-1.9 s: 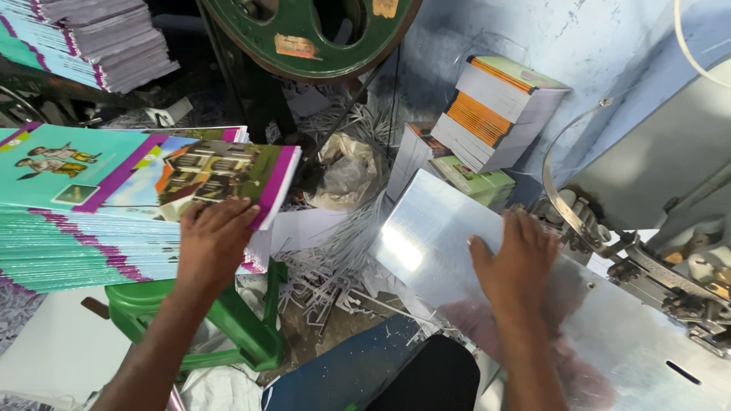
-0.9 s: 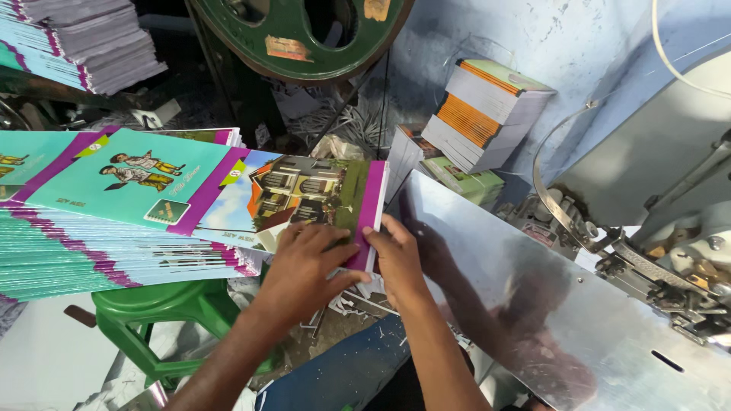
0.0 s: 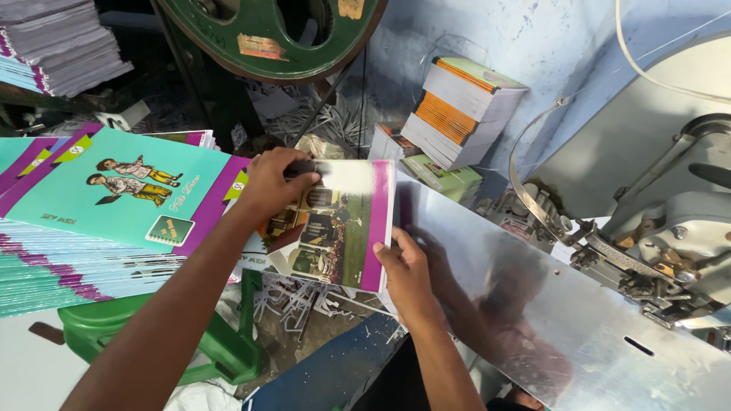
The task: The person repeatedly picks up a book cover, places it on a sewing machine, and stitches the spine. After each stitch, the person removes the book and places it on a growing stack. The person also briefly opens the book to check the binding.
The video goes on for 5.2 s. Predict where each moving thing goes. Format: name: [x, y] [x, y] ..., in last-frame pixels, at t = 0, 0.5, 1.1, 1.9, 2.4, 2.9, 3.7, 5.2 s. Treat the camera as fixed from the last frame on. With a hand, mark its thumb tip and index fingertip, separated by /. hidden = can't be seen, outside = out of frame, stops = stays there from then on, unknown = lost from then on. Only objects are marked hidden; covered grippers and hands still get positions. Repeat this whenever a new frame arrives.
teal and blue printed book with purple stripes: [212, 205] [217, 208] [272, 220] [327, 233] [329, 230] [344, 216] [335, 242] [316, 239]
left hand: [317, 180]/[305, 162] [318, 176]/[301, 161] [359, 187]/[353, 177] [258, 122]/[238, 137] [215, 126]/[180, 132] [142, 143]/[170, 137] [187, 156]/[187, 148] [177, 143]/[176, 135]
right hand: [376, 246]/[374, 229] [363, 256]/[367, 231] [427, 280]/[418, 268] [494, 305]/[485, 288] [499, 305]/[488, 289] [515, 318]/[512, 303] [538, 344]/[541, 352] [512, 358]/[495, 329]

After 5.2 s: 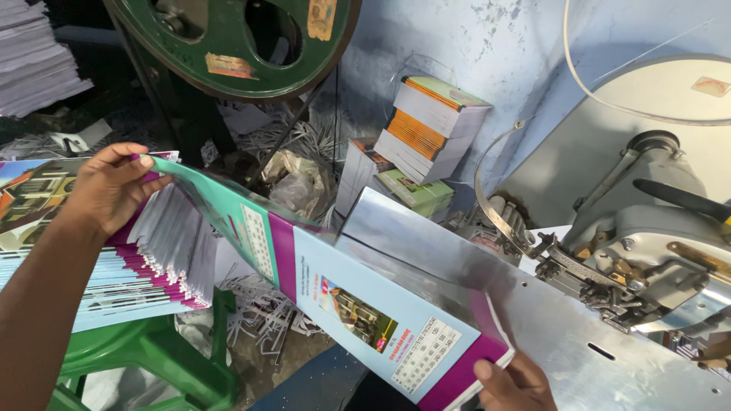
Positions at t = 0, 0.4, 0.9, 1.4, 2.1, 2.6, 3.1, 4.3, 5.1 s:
teal and blue printed book with purple stripes: [291, 253] [297, 221] [293, 196] [280, 192] [290, 200] [284, 185] [278, 178] [343, 235] [361, 252]
left hand: [145, 159]/[144, 151] [137, 139]/[134, 129] [131, 119]/[127, 110] [123, 122]/[118, 114] [152, 132]/[149, 122] [135, 125]/[130, 117] [128, 124]/[124, 117] [246, 143]/[246, 138] [280, 158]/[284, 153]
right hand: [482, 361]/[466, 334] [482, 339]/[473, 312] [466, 306]/[462, 279] [449, 276]/[449, 246] [453, 280]/[446, 259] [448, 248]/[442, 229] [441, 237]/[433, 221] [481, 295]/[503, 319] [495, 334]/[538, 280]

